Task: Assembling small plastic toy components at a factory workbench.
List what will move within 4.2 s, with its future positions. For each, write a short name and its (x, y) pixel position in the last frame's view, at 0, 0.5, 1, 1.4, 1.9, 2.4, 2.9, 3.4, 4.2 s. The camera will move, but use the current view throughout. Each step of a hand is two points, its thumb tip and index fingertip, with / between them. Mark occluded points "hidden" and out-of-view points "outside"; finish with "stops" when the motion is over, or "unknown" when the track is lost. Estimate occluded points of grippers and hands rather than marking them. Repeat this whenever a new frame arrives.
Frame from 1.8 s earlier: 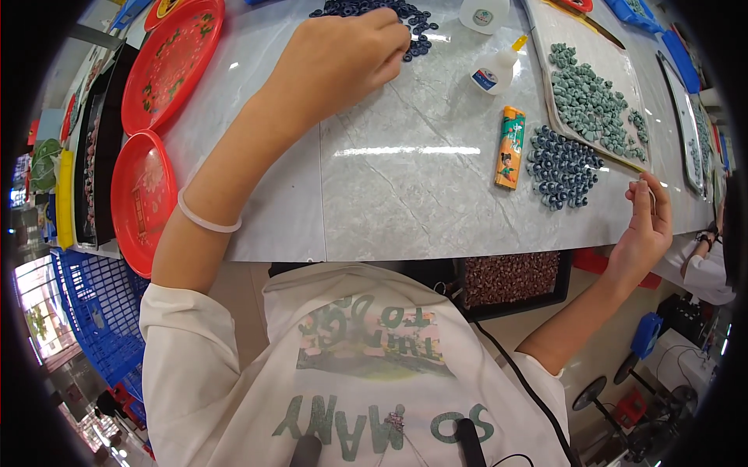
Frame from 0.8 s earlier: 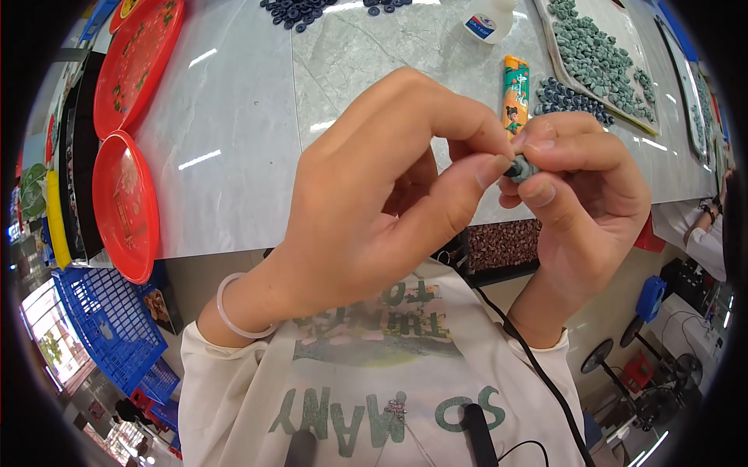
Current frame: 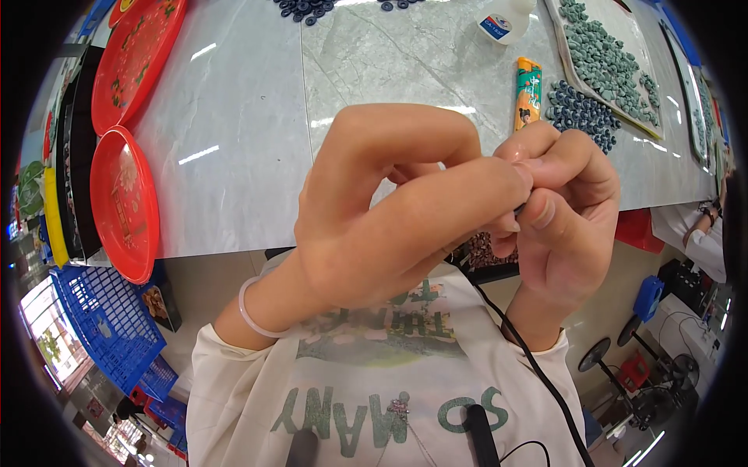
dark blue plastic ring: (596, 174) (631, 173) (606, 161) hidden hidden hidden hidden hidden hidden
small gray-green toy piece: (519, 209) (626, 172) (605, 162) hidden hidden hidden hidden hidden hidden
dark blue plastic ring: hidden hidden hidden hidden hidden hidden (507, 124) (531, 174) (596, 160)
small gray-green toy piece: hidden hidden hidden hidden hidden (651, 166) (566, 167) (538, 177) (597, 162)
left hand: (507, 232)/(495, 172) (426, 214)/(418, 156) (428, 202)/(439, 152) (428, 200)/(445, 164) (366, 125)/(387, 91) (375, 5)/(372, 4) (463, 126)/(477, 109) (517, 179)/(506, 146) (460, 180)/(464, 127)
right hand: (550, 205)/(529, 175) (630, 190)/(634, 161) (609, 170)/(615, 155) (640, 125)/(643, 112) (641, 104)/(642, 103) (648, 172)/(656, 154) (571, 187)/(585, 154) (533, 199)/(556, 174) (597, 170)/(608, 146)

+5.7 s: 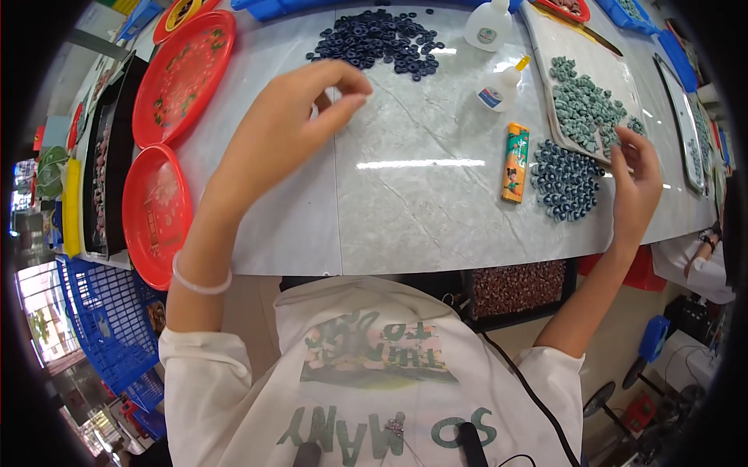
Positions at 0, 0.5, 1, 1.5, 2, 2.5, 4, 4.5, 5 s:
dark blue plastic ring: hidden hidden (491, 226) (485, 243) (482, 251) hidden hidden hidden hidden
small gray-green toy piece: hidden (622, 215) (521, 223) (492, 241) (490, 242) (485, 254) (597, 193) hidden hidden
left hand: (356, 105)/(362, 99) (386, 69)/(382, 64) (475, 217)/(475, 201) (473, 242)/(477, 226) (473, 253)/(475, 235) (464, 259)/(470, 249) (438, 238)/(447, 216) (434, 235)/(445, 220) (391, 113)/(392, 108)
right hand: (613, 147)/(614, 132) (626, 222)/(629, 208) (529, 234)/(535, 203) (501, 247)/(501, 219) (498, 252)/(500, 234) (489, 263)/(496, 255) (606, 200)/(608, 185) (607, 121)/(601, 101) (616, 122)/(613, 110)

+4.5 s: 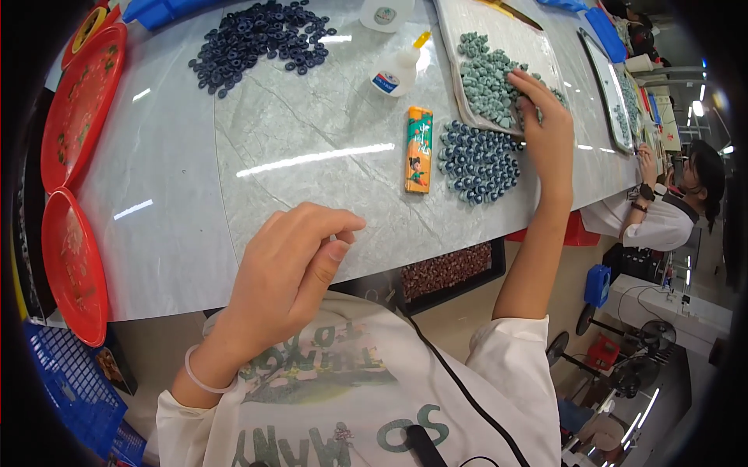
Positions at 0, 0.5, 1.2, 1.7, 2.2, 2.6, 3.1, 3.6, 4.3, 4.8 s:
dark blue plastic ring: hidden hidden hidden hidden hidden hidden (341, 231) (376, 234) (424, 243) (435, 264)
small gray-green toy piece: hidden hidden hidden hidden hidden hidden hidden (479, 204) (435, 252) (445, 265)
left hand: (344, 244)/(353, 225) (283, 115)/(284, 108) (291, 68)/(281, 68) (285, 81)/(274, 78) (282, 83)/(276, 79) (283, 83)/(274, 79) (318, 228)/(314, 229) (361, 233)/(362, 234) (408, 248)/(402, 222) (418, 274)/(412, 245)
right hand: (529, 98)/(522, 79) (539, 99)/(536, 87) (545, 104)/(547, 95) (542, 104)/(543, 96) unknown

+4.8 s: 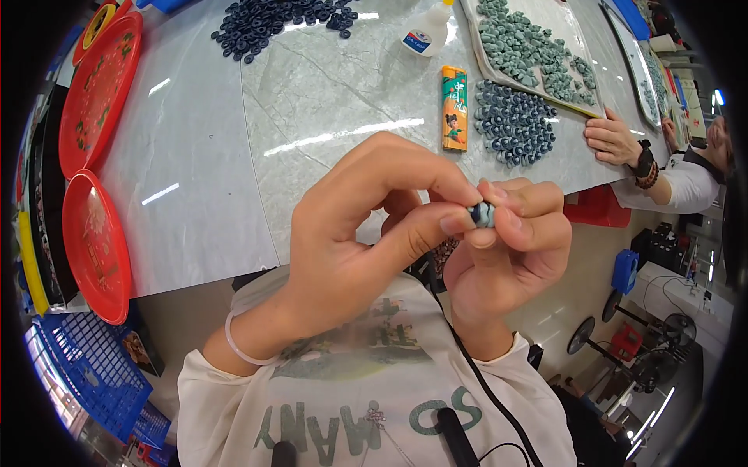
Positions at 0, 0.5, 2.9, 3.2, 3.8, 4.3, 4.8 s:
dark blue plastic ring: (475, 214) (531, 179) hidden hidden hidden hidden hidden
small gray-green toy piece: (485, 215) (535, 180) hidden hidden hidden hidden hidden
small bunch of dark blue rings: hidden (606, 131) (594, 136) (586, 143) stops
left hand: (456, 223)/(449, 192) (411, 209)/(425, 185) unknown
right hand: (456, 231)/(492, 226) (522, 192)/(535, 167) (595, 144)/(595, 127) (607, 159)/(610, 144) (590, 138)/(590, 126) (590, 129)/(590, 123) (523, 36)/(516, 16)

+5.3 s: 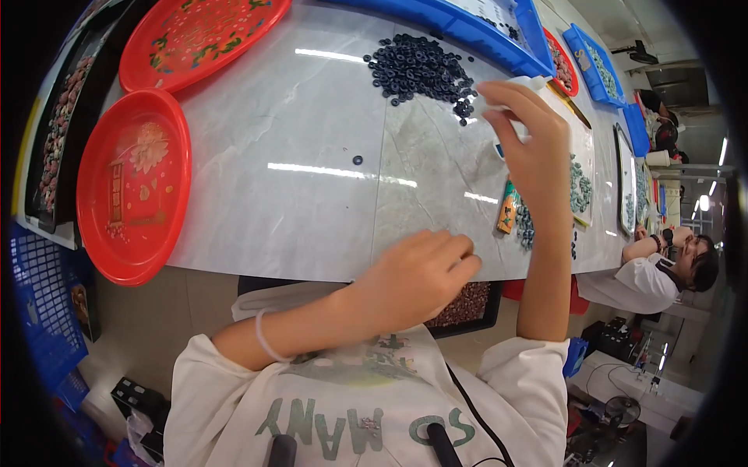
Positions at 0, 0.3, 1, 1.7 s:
left hand: (451, 277)/(464, 264) (379, 241)/(389, 170) (437, 179)/(427, 120) (426, 260)/(433, 226)
right hand: (493, 113)/(487, 89) (594, 256)/(599, 245) (580, 248)/(576, 227) (569, 278)/(573, 255)

